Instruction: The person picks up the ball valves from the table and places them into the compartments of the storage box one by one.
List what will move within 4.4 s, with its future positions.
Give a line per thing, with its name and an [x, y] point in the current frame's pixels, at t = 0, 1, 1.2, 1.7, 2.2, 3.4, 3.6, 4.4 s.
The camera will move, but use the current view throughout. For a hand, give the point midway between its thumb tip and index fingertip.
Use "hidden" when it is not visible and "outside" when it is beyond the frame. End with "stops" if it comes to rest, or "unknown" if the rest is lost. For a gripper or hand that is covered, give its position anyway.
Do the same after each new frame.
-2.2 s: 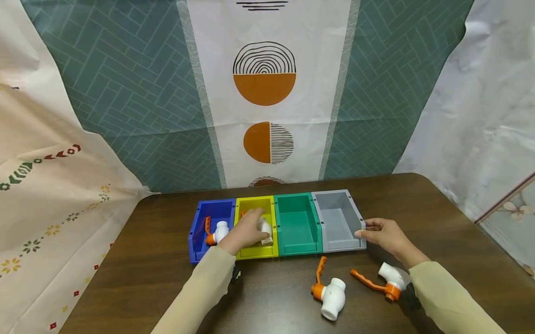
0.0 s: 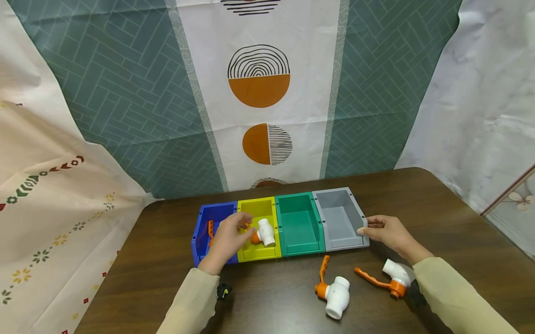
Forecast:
left hand: [252, 225] [228, 225] [221, 226] [211, 227] [201, 225] [195, 232] stops

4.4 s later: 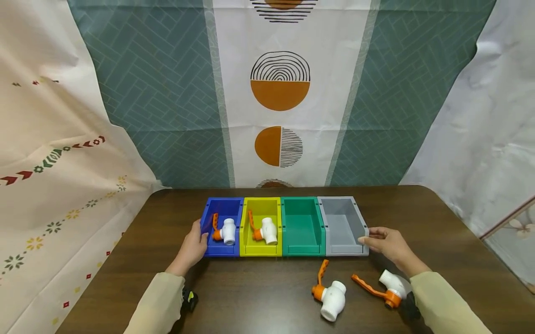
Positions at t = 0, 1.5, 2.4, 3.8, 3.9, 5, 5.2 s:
right hand: [361, 237] [361, 238] [359, 236] [364, 235] [364, 236] [358, 251] [354, 254]

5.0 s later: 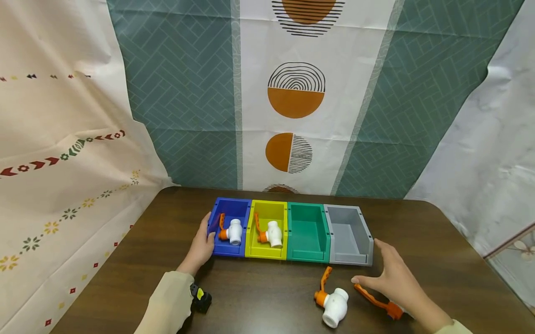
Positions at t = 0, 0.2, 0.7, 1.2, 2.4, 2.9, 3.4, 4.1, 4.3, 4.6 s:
right hand: [363, 260] [358, 262] [348, 271] [341, 281] [332, 306] [332, 307] [331, 309] [334, 310] stops

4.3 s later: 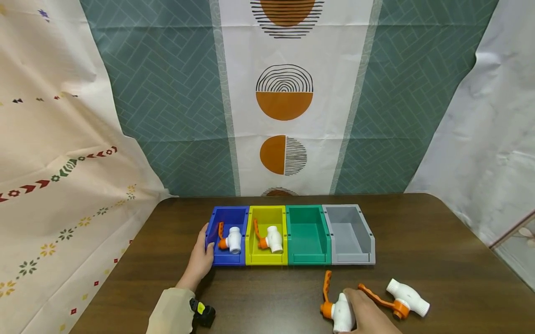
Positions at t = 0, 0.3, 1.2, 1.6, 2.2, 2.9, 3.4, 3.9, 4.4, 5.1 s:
white ball valve with orange handle: [339, 311] [339, 314] [336, 303] [338, 292] [336, 275] [331, 256] [325, 252] [323, 251] stops
right hand: [337, 314] [337, 316] [336, 308] [337, 296] [335, 277] [330, 260] [325, 256] [323, 254] stops

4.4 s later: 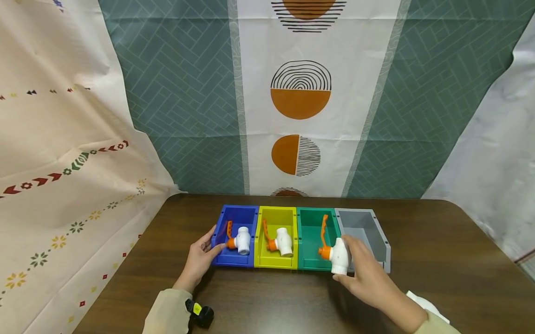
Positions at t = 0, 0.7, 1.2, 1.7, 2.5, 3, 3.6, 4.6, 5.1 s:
white ball valve with orange handle: [336, 255] [335, 255] [334, 254] [332, 252] [327, 247] [326, 245] [322, 243] stops
right hand: [336, 258] [335, 258] [334, 256] [333, 254] [328, 249] [326, 247] [322, 244] [321, 239] [320, 240]

